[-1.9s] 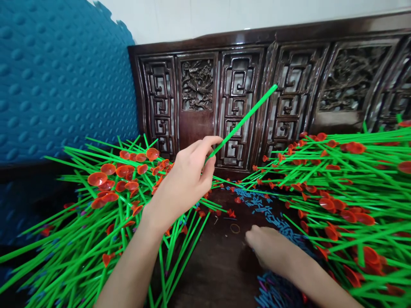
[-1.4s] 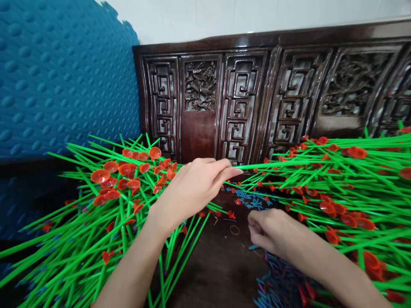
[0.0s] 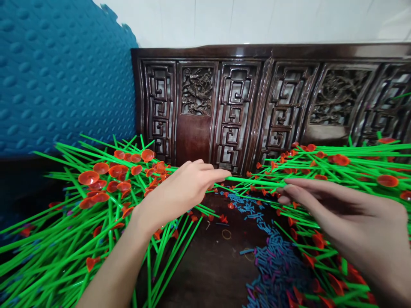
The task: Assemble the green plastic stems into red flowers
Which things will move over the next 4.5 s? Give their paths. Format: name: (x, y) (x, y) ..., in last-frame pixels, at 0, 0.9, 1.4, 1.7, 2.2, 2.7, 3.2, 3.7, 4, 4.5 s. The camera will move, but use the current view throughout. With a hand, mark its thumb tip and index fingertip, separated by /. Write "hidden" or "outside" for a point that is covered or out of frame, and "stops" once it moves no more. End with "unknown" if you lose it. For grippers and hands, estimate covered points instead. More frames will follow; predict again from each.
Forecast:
green stem with red flower cup: (225, 178) (229, 177) (229, 177) (230, 180) (227, 178) (211, 186) (214, 188) (223, 166) (192, 185) (226, 201)
small blue plastic connector: (285, 185) (292, 180) (292, 191) (298, 196) (289, 197) (262, 203) (264, 200) (248, 226) (226, 237) hidden
left hand: (207, 181)/(230, 175) (215, 179)/(236, 172) (213, 176)/(233, 174) (214, 178)/(235, 178) (208, 178)/(230, 177) (234, 196)/(247, 196) (235, 193)/(250, 193) (241, 203)/(241, 202) (236, 170)/(227, 164) (241, 173)/(227, 132)
right hand: (291, 191)/(286, 185) (296, 186)/(295, 184) (289, 193)/(288, 188) (292, 195)/(292, 191) (287, 195)/(290, 195) (265, 213)/(259, 200) (267, 207)/(266, 201) (243, 229)/(249, 223) (224, 236)/(221, 218) (226, 256)/(221, 249)

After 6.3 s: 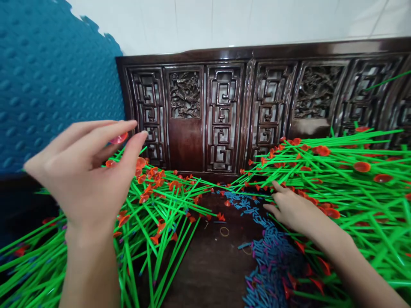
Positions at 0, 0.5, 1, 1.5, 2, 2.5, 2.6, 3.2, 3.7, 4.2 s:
green stem with red flower cup: hidden (240, 172) (184, 148) (181, 172) (190, 183) (191, 186) (191, 186) (195, 189) (195, 196) (199, 221)
small purple plastic connector: hidden hidden hidden hidden hidden hidden (243, 204) (243, 196) (246, 211) (246, 263)
left hand: (137, 138)/(132, 124) (192, 157)/(189, 148) (198, 156)/(190, 123) (194, 152)/(196, 136) (220, 185)/(230, 180) (221, 187)/(232, 186) (222, 189)/(233, 188) (225, 194)/(238, 193) (232, 208)/(240, 209) (230, 250)/(238, 256)
right hand: (268, 202)/(275, 208) (223, 226)/(217, 198) (231, 224)/(220, 227) (262, 251)/(247, 251) (250, 246)/(239, 246) (251, 207)/(243, 211) (250, 203)/(245, 207) (247, 199)/(241, 185) (244, 212)/(242, 204) (245, 289)/(233, 258)

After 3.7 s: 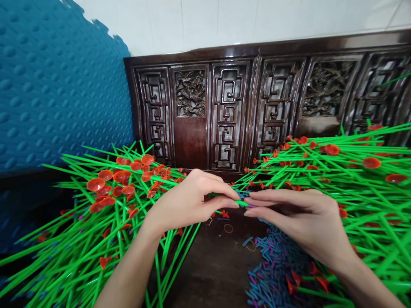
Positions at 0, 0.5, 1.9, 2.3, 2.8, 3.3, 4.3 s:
green stem with red flower cup: (200, 191) (205, 214) (224, 201) (231, 213) (235, 220) stops
small purple plastic connector: (250, 206) (249, 255) hidden hidden hidden hidden hidden
left hand: (237, 203)/(244, 204) (234, 243)/(242, 249) (222, 163)/(229, 150) (237, 189)/(238, 188) (245, 198)/(245, 205) (241, 196)/(238, 201) (240, 197)/(237, 205)
right hand: (248, 207)/(246, 200) (248, 279)/(237, 249) (226, 247)/(225, 248) (229, 252)/(230, 247) (228, 246)/(231, 242) (226, 245)/(231, 243) (213, 228)/(229, 249)

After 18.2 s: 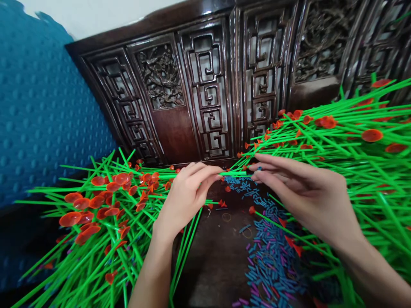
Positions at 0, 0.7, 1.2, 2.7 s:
green stem with red flower cup: (200, 175) (200, 177) (200, 179) (224, 191)
small blue plastic connector: (258, 169) (246, 178) (245, 182) hidden
left hand: (218, 176)/(224, 173) (220, 178)/(225, 175) (220, 181)/(224, 178) (220, 179)/(217, 161)
right hand: (258, 177)/(254, 165) (254, 181)/(242, 182) (251, 185)/(240, 185) (234, 236)/(236, 231)

